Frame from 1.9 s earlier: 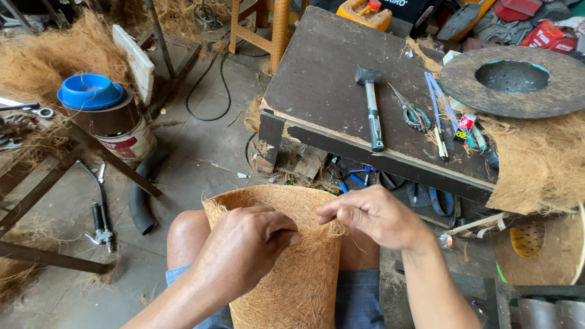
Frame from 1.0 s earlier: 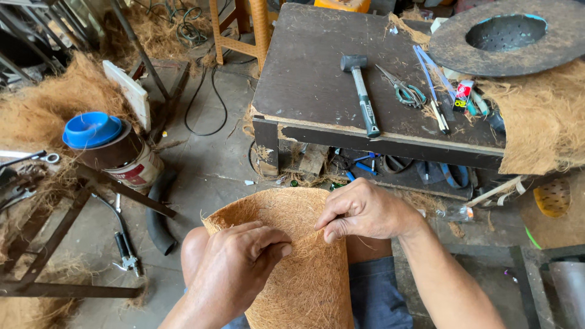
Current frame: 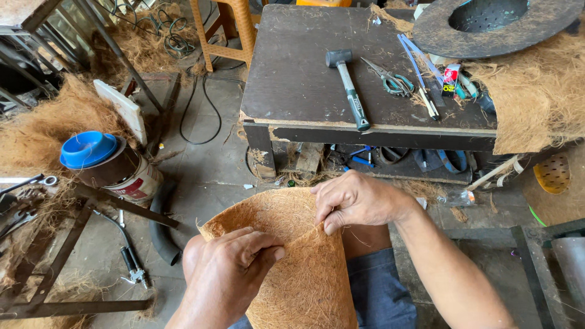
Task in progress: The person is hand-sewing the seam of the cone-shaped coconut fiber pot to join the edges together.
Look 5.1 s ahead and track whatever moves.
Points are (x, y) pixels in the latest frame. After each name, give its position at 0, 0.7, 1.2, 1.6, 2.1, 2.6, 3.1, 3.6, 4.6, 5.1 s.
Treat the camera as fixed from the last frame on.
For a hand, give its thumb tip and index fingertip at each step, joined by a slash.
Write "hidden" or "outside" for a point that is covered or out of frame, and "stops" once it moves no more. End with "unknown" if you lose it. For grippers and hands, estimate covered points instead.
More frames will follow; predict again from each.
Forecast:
cone-shaped coconut fiber pot: (297, 267) (287, 271) (271, 274) (274, 272) (271, 272) (277, 273) (279, 275) (287, 277) (286, 282) (289, 283)
left hand: (281, 247)/(279, 250) (243, 243)/(247, 221) (255, 248)/(263, 250) (252, 254)/(267, 254) (231, 224)/(251, 229) (280, 250)/(262, 258) (275, 247)/(268, 252) (281, 252)/(280, 243) (280, 255)/(286, 253) (288, 250)/(274, 266)
right hand: (327, 235)/(319, 227) (311, 242)/(302, 237) (305, 224)/(297, 229) (292, 235)/(291, 234) (285, 246)/(286, 238) (295, 255)/(298, 243) (330, 185)/(317, 190) (296, 227)/(290, 230) (310, 219)/(304, 231) (295, 262)/(300, 256)

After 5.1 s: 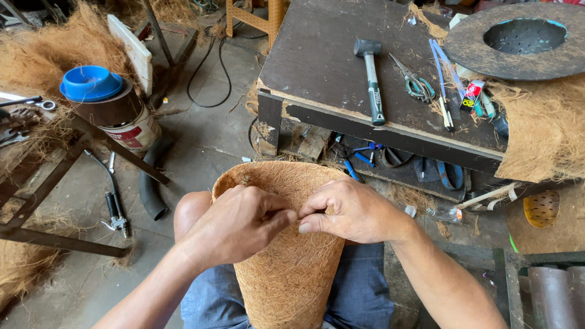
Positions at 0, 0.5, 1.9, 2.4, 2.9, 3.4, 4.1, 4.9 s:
cone-shaped coconut fiber pot: (288, 249) (290, 248) (297, 248) (290, 254) (298, 251) (299, 255) (303, 251) (298, 252)
left hand: (294, 216)/(276, 230) (295, 218)/(267, 230) (292, 229)/(272, 240) (293, 224)/(264, 239) (295, 235)/(266, 243) (288, 238)/(285, 244) (307, 235)/(279, 242) (305, 234)/(278, 243)
right hand: (299, 229)/(302, 226) (325, 212)/(316, 211) (313, 217)/(303, 216) (292, 244)/(316, 237) (320, 215)/(308, 216) (299, 243)/(307, 238) (329, 235)/(327, 228) (336, 227)/(318, 211)

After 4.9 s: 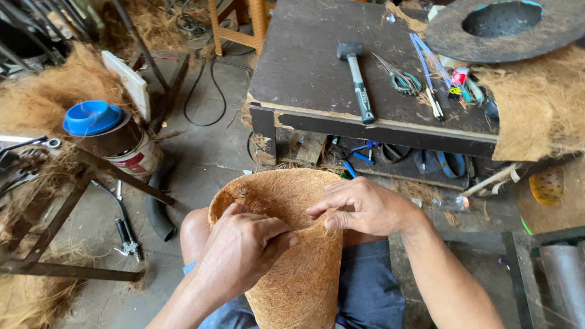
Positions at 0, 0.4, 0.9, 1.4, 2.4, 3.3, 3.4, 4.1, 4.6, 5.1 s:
cone-shaped coconut fiber pot: (292, 256) (283, 257) (278, 254) (279, 251) (277, 253) (283, 251) stops
left hand: (298, 238)/(273, 249) (258, 254)/(268, 219) (261, 230)/(276, 218) (267, 223)/(277, 219) (249, 197)/(253, 214) (271, 234)/(256, 244) (272, 235)/(256, 244) (271, 240)/(254, 250) (274, 240)/(258, 252) (273, 239)/(274, 228)
right hand: (325, 227)/(309, 214) (299, 235)/(292, 230) (310, 229)/(295, 204) (291, 217)/(293, 217) (290, 220)/(285, 223) (296, 231)/(302, 228) (297, 232)/(303, 229) (397, 137)/(373, 144) (288, 239)/(293, 236) (289, 235)/(299, 236)

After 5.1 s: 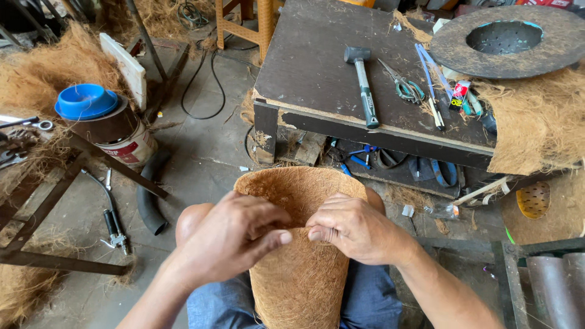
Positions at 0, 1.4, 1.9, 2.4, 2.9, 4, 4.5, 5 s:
cone-shaped coconut fiber pot: (300, 250) (300, 235) (303, 229) (306, 227) (304, 221) (287, 177) (282, 172) (278, 168)
left hand: (292, 239)/(289, 228) (264, 224)/(284, 185) (303, 210)/(304, 187) (304, 206)/(311, 207) (279, 176)/(294, 176) (233, 234)/(242, 191) unknown
right hand: (306, 236)/(313, 237) (331, 209)/(330, 212) (323, 209)/(322, 206) (328, 201)/(321, 203) (324, 187)/(322, 195) (364, 170)/(286, 159) unknown

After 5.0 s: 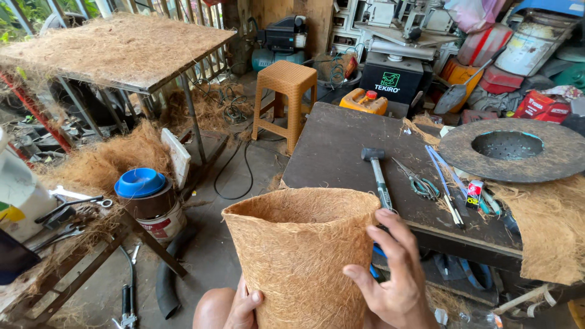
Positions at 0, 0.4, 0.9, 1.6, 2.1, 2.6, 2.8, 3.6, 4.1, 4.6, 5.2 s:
cone-shaped coconut fiber pot: (303, 261) (304, 266) (307, 262) (310, 318) (315, 313) (308, 310) (315, 305) (317, 313) (326, 307) outside (319, 319)
left hand: (260, 296)/(269, 256) (264, 304)/(269, 253) (295, 305)/(269, 247) (307, 256)/(303, 267) (304, 260)/(306, 272) (270, 252)/(288, 251) (273, 268)/(292, 270) (317, 283)/(309, 289) (273, 286)/(294, 252) (269, 297)/(309, 259) outside/(267, 256)
right hand: (350, 269)/(372, 230) (334, 244)/(334, 233) (329, 256)/(329, 225) (329, 263)/(322, 259) (332, 260)/(324, 267) (331, 257)/(331, 269) (341, 274)/(338, 269) (352, 271)/(347, 270) (368, 277)/(368, 269) (375, 283)/(371, 281) (384, 315)/(372, 309)

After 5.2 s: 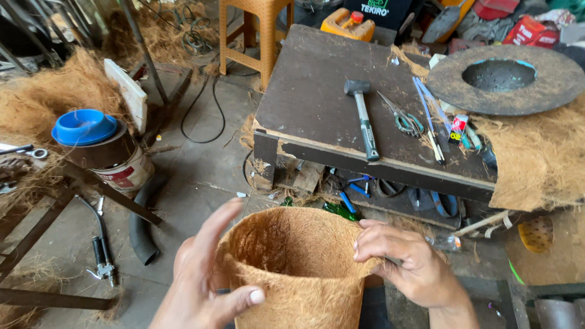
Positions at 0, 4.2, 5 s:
cone-shaped coconut fiber pot: (297, 279) (284, 256) (305, 264)
left hand: (260, 299)/(235, 213) (234, 282)/(232, 275) (293, 254)/(304, 245)
right hand: (370, 270)/(356, 262) (328, 241)/(323, 235) (341, 241)/(328, 240)

